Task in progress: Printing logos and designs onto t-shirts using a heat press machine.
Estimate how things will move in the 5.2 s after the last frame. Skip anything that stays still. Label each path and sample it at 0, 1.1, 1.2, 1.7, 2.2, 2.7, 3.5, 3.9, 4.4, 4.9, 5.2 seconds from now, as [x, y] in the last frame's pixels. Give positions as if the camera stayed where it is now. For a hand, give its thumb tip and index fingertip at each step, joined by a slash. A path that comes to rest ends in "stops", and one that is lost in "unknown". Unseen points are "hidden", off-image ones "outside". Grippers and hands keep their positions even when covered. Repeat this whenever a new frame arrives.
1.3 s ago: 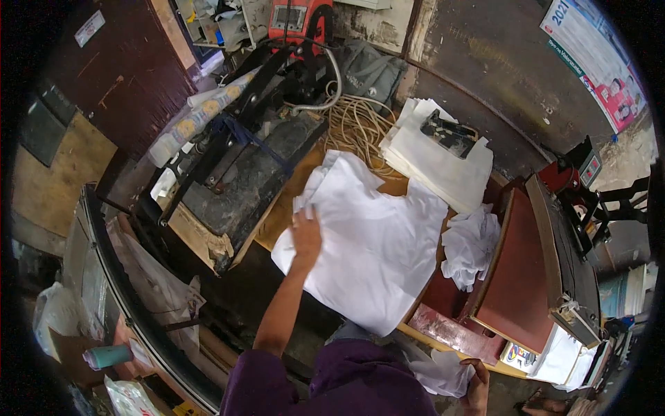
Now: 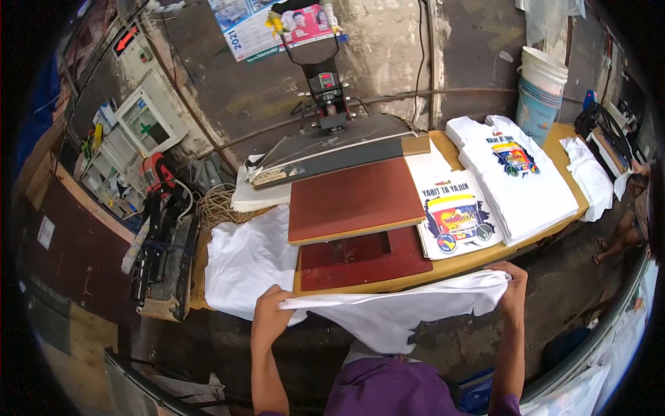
plain white t-shirt: [390, 310] [359, 268] [355, 260] [354, 256] [367, 297] [366, 286] [346, 222] [348, 226] [354, 230] [354, 219] [360, 222]
left hand: [293, 307]/[297, 298] [252, 270]/[249, 256] [249, 250]/[247, 239] [282, 255]/[282, 244] [267, 299]/[265, 289] [276, 294]/[260, 264] [265, 174]/[264, 169] [264, 202]/[266, 198] [264, 209]/[269, 208] [268, 248]/[274, 247] [273, 251]/[272, 248]
right hand: [489, 279]/[487, 270] [459, 217]/[456, 200] [456, 201]/[451, 189] [435, 227]/[431, 219] [463, 265]/[460, 247] [463, 261]/[464, 222] [413, 144]/[410, 137] [425, 154]/[422, 152] [429, 163]/[426, 168] [444, 214]/[441, 221] [454, 216]/[455, 222]

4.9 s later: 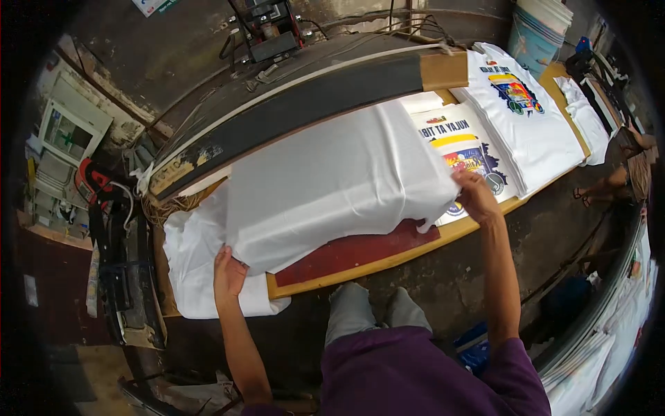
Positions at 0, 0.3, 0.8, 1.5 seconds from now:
plain white t-shirt: [332, 187] [342, 189] [336, 203] [341, 191]
left hand: [224, 246]/[232, 241] [232, 246]/[230, 242] [223, 191]/[231, 183] [221, 216]/[216, 193]
right hand: [457, 169]/[454, 178] [469, 171]/[471, 180] [436, 128]/[422, 134] [445, 145]/[435, 118]

